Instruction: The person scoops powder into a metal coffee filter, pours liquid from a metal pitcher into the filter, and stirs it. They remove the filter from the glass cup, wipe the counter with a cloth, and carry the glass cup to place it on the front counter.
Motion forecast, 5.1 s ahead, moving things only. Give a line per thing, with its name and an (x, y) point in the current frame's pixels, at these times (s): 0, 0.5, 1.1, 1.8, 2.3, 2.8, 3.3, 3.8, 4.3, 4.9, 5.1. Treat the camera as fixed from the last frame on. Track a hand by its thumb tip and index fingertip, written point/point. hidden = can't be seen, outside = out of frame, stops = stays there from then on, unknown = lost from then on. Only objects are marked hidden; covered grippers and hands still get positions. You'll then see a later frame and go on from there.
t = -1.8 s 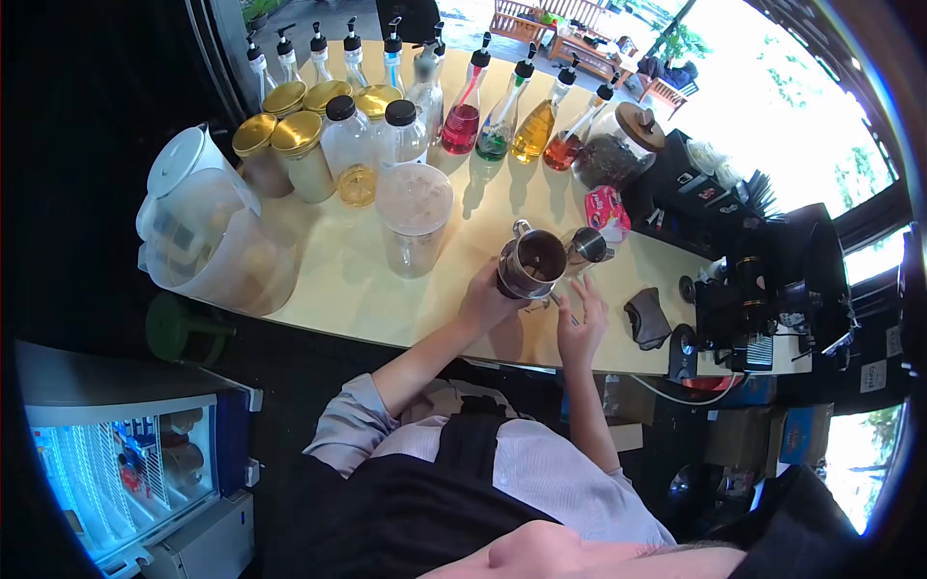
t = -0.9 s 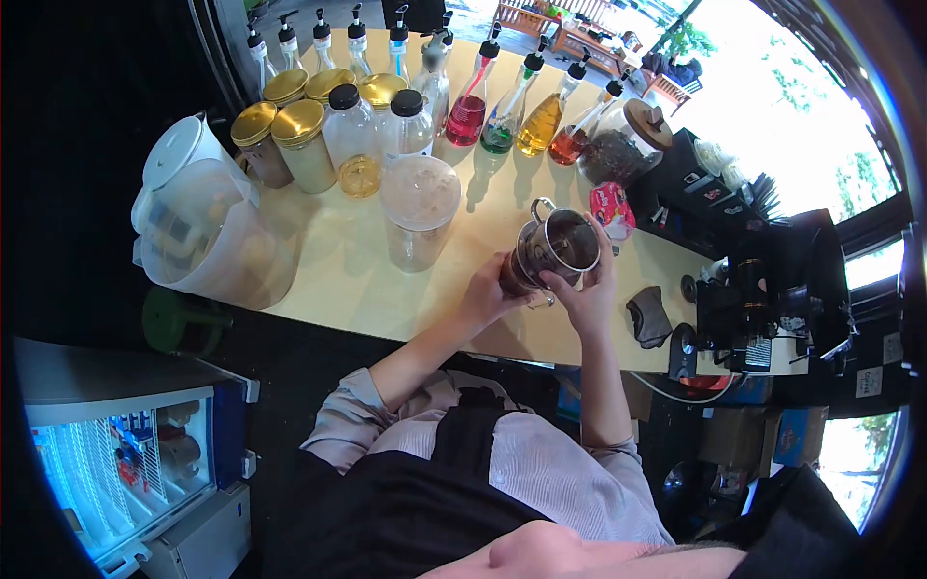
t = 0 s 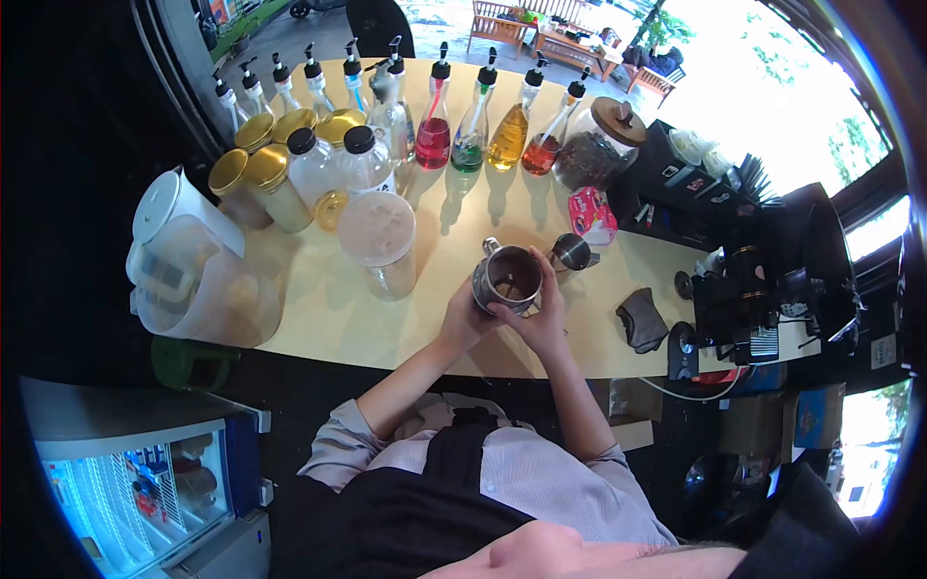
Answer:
small metal pitcher: (569, 253) (561, 261) (575, 266) (568, 251) (557, 239) (549, 236) (566, 254) (576, 247) (560, 237) (573, 255) (562, 262)
right hand: (491, 308)/(533, 249) (588, 258)/(577, 261) (611, 233)/(605, 264) (604, 211)/(611, 242) (589, 197)/(601, 229) (578, 187)/(588, 221) (595, 205)/(605, 237) (604, 203)/(613, 233) (589, 189)/(599, 223) (606, 222)/(604, 250) (595, 240)/(591, 264)

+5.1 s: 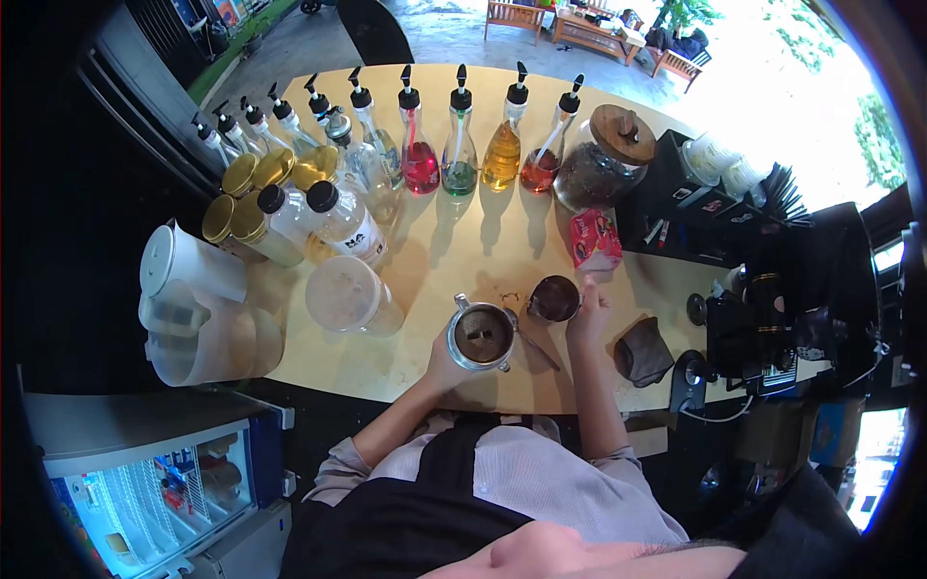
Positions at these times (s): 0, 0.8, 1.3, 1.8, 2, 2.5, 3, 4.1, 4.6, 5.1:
small metal pitcher: (553, 300) (550, 303) (550, 302) (573, 301) (566, 306) (553, 297) (549, 294) (544, 309) (546, 317) (563, 307)
left hand: (499, 359)/(480, 313) (498, 360)/(476, 317) (506, 351)/(484, 323) (503, 344)/(495, 329) (510, 345)/(501, 330) (506, 351)/(496, 333) (507, 354)/(496, 332) (509, 353)/(493, 323) stops
right hand: (590, 277)/(584, 304) (581, 285)/(578, 305) (581, 291)/(580, 315) (611, 271)/(609, 301) (602, 266)/(606, 298) (584, 262)/(599, 295) (578, 259)/(591, 290) (567, 273)/(593, 299) (565, 285)/(593, 308) (590, 267)/(601, 296)

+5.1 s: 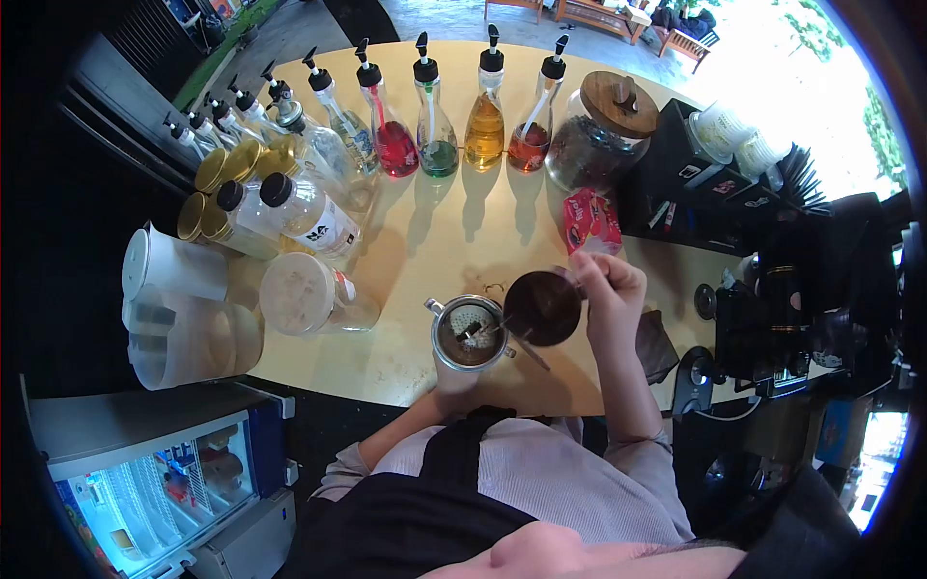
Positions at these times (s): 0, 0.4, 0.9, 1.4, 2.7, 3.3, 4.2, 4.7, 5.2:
metal coffee filter: (469, 331) (469, 331) (469, 331) (470, 330) (475, 322) (475, 316) (548, 269) (548, 270) (582, 246)
small metal pitcher: (542, 307) (544, 281) stops
right hand: (574, 260)/(588, 294) (574, 256)/(575, 276) (575, 276)/(600, 267) (466, 367)/(487, 297) (465, 393)/(501, 276) (466, 361)/(496, 290) (531, 294)/(574, 257) (532, 294)/(570, 250) (560, 277)/(591, 239)

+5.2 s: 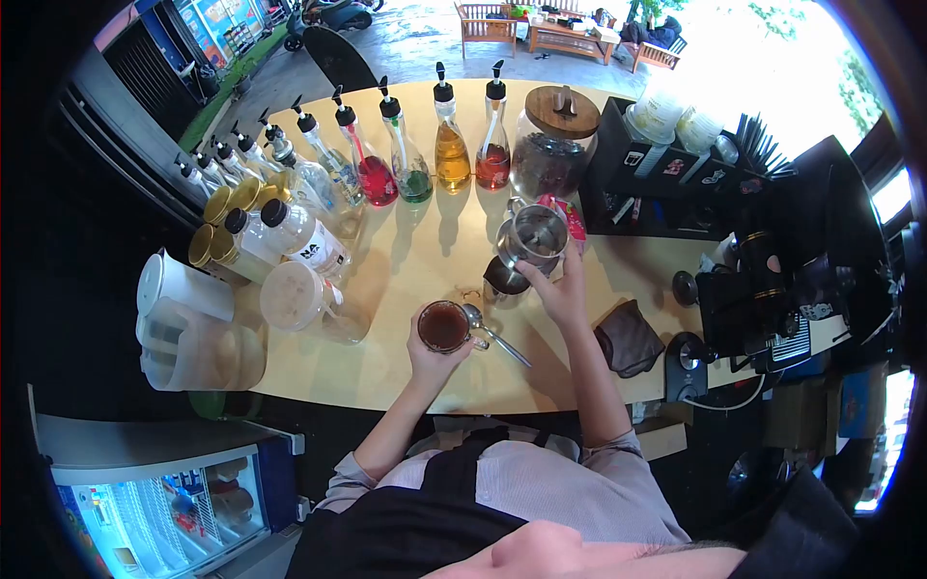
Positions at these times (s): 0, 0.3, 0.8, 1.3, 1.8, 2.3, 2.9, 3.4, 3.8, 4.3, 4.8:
metal coffee filter: (535, 237) (522, 251) (487, 287) (440, 318) (438, 300) stops
small metal pitcher: (503, 276) (503, 276) (503, 276) (503, 276) (507, 278) (536, 305) (344, 405) (286, 361) stops
large translucent plastic jug: (201, 350) (201, 350) (201, 350) (201, 350) (201, 350) (201, 350) (201, 350) (201, 350) (214, 331) (199, 337) (202, 346)
left hand: (474, 341)/(436, 306) (475, 341)/(435, 305) (475, 340)/(436, 304) (466, 332)/(443, 300) (469, 322)/(443, 289) (410, 335)/(411, 310) (286, 384)/(308, 387) (173, 416)/(191, 402) (160, 376)/(174, 359) (160, 357)/(167, 345) (143, 360)/(155, 366)
right hand: (518, 267)/(541, 228) (507, 282)/(531, 242) (472, 320)/(505, 267) (440, 350)/(454, 288) (535, 267)/(535, 273) (574, 305)/(564, 329) (385, 396)/(379, 421) (315, 360)/(310, 376) (289, 374)/(296, 378) (210, 397)/(213, 348) (203, 409)/(214, 358)

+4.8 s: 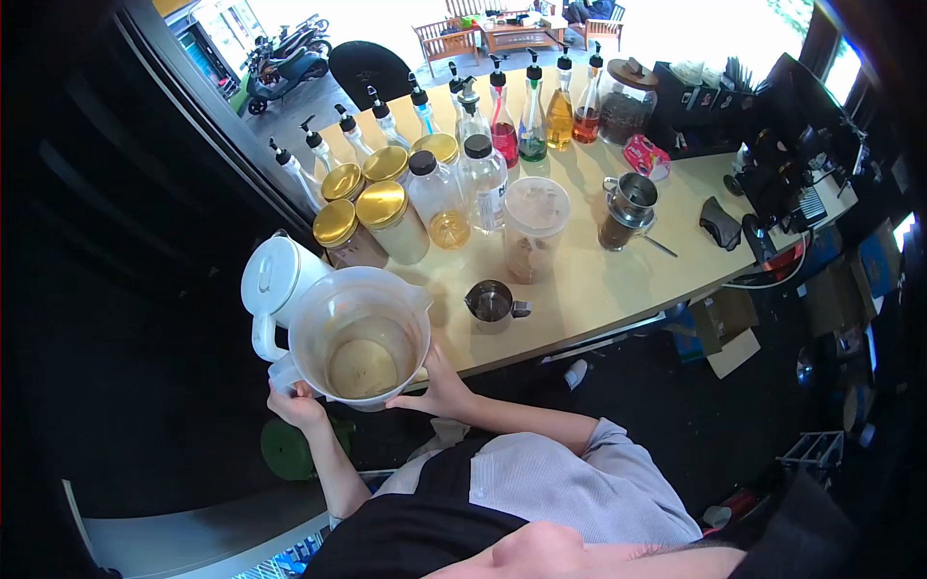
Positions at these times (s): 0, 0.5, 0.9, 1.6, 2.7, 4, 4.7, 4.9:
large translucent plastic jug: (359, 337) (382, 342) (387, 345) (402, 339) stops
left hand: (267, 380)/(289, 384) (270, 377)/(305, 392) (277, 374)/(307, 397) (292, 362)/(315, 385) (309, 348)/(330, 368) stops
right hand: (391, 407)/(409, 326) (398, 411)/(412, 340) (405, 409)/(407, 360) (414, 404)/(421, 349) (420, 401)/(424, 349) (420, 408)/(428, 334) stops

